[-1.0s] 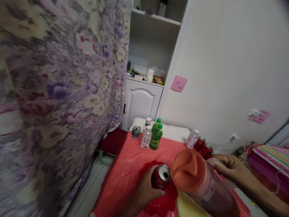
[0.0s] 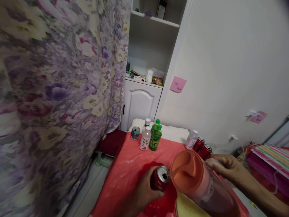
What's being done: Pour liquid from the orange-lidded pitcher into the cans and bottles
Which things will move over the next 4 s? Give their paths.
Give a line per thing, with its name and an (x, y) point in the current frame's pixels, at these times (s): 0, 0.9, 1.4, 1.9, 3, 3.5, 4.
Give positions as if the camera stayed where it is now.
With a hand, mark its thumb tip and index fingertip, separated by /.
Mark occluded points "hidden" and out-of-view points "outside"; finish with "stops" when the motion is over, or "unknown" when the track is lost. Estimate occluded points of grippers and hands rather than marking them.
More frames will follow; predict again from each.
right hand: (205, 161)/(221, 170) (203, 160)/(218, 171) (203, 161)/(217, 171) (203, 161)/(217, 171) (201, 162)/(216, 172) (200, 162)/(215, 172) (202, 163)/(217, 174)

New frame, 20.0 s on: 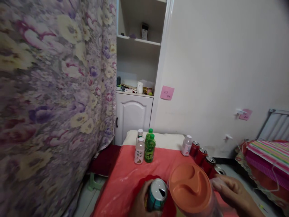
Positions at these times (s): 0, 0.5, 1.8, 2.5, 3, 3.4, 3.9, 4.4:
orange-lidded pitcher: (192, 195) (192, 194) (190, 193) (195, 197) (198, 199) (199, 199) (201, 199) (202, 199)
left hand: (158, 215)/(156, 182) outside/(155, 183) outside/(156, 184) outside/(157, 185) outside/(157, 186) outside/(157, 187) stops
right hand: (213, 180)/(224, 193) (203, 180)/(214, 193) (199, 179)/(212, 190) (196, 179)/(210, 189) (195, 180)/(209, 189) (195, 179)/(211, 188) (197, 178)/(214, 187) (197, 178)/(214, 187)

